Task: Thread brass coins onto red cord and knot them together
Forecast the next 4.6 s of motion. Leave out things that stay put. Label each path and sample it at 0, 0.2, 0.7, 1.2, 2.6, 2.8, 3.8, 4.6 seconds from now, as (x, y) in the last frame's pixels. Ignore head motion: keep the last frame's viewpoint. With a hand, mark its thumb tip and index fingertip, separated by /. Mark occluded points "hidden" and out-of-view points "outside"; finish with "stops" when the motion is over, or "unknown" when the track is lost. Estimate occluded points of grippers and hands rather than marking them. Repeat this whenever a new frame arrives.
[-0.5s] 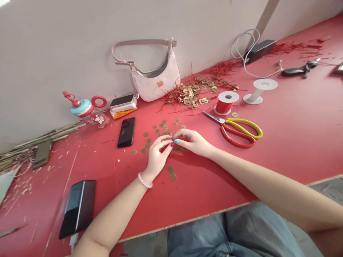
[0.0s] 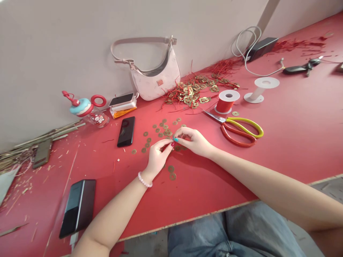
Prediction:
left hand: (174, 144)/(176, 141) (174, 144)/(176, 141) (175, 147)/(178, 144) (177, 150)/(181, 148) (171, 144)/(170, 143) (169, 144)/(169, 143) (172, 146)/(176, 143) (174, 146)/(176, 143)
right hand: (176, 139)/(175, 141) (176, 138)/(175, 139) (176, 138)/(176, 140) (177, 138)/(177, 139) (177, 145)/(174, 146) (178, 146)/(176, 146) (179, 140)/(176, 141) (178, 144)/(176, 146)

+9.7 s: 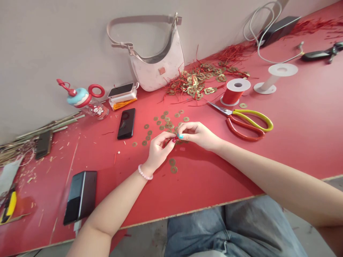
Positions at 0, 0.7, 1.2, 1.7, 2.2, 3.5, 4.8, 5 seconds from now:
right hand: (178, 138)/(180, 138) (177, 136)/(178, 138) (177, 137)/(178, 139) (177, 136)/(178, 135) (177, 140)/(176, 137) (177, 140)/(173, 133) (178, 138)/(176, 137) (178, 137)/(178, 138)

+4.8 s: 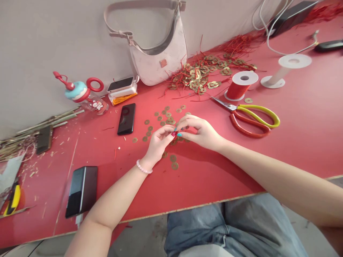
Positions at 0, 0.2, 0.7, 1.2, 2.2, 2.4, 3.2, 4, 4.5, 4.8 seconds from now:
left hand: (175, 133)/(176, 133) (175, 133)/(176, 132) (179, 135)/(178, 132) (179, 135)/(179, 133) (181, 137)/(183, 133) (182, 138)/(184, 135) (174, 133)/(175, 132) (176, 135)/(178, 134) (175, 134)/(176, 135) (179, 139)/(179, 136)
right hand: (179, 134)/(177, 133) (179, 133)/(179, 134) (181, 130)/(182, 131) (184, 121)/(186, 123) (182, 127)/(183, 128) (181, 129)/(182, 130) (184, 136)/(178, 132) (179, 132)/(178, 130) (185, 134)/(179, 130) (180, 136)/(178, 135)

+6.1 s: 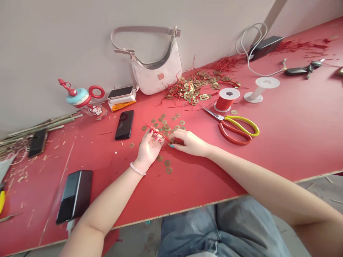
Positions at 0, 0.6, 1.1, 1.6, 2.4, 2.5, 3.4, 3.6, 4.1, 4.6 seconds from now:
brass coin bunch on red cord: (170, 142) (172, 135) (174, 134) (191, 121) (181, 97) hidden hidden hidden hidden hidden
white spool of red cord: (227, 101) (227, 101) (227, 101) (227, 101) (227, 101) (227, 101) (227, 101) (227, 101) (228, 101) (216, 101)
left hand: (153, 129)/(154, 132) (155, 130)/(156, 127) (154, 130)/(156, 125) (156, 132)/(158, 130) (171, 141)/(175, 142) (168, 138)/(172, 139) (153, 131)/(153, 132) (154, 131)/(153, 132) (155, 131)/(154, 132) (157, 131)/(158, 133)
right hand: (173, 145)/(169, 143) (175, 132)/(173, 133) (176, 134)/(177, 137) (189, 114)/(188, 116) (181, 92)/(176, 91) (182, 94)/(181, 85) (174, 149)/(169, 133) (188, 127)/(187, 114) (220, 109)/(230, 100) (217, 106)/(226, 104)

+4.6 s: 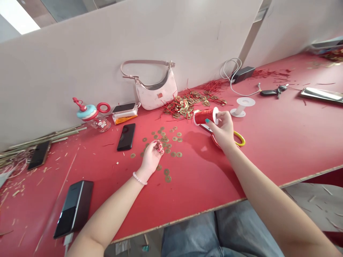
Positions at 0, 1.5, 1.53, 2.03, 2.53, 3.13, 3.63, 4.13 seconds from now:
white spool of red cord: (206, 116) (181, 148) (181, 148) (182, 149) (189, 141) (217, 119) (207, 120) (179, 138)
left hand: (157, 142)/(158, 143) (175, 154)/(172, 161) (175, 154)/(172, 160) (173, 154)/(172, 158) (170, 153)/(170, 156) (169, 158)/(166, 163) (166, 151)/(167, 156) (176, 158)/(175, 141)
right hand: (207, 120)/(214, 119) (188, 154)/(189, 148) (188, 154)/(189, 147) (186, 154)/(189, 147) (195, 138)/(195, 137) (225, 113)/(223, 114) (214, 117)/(215, 115) (185, 142)/(191, 137)

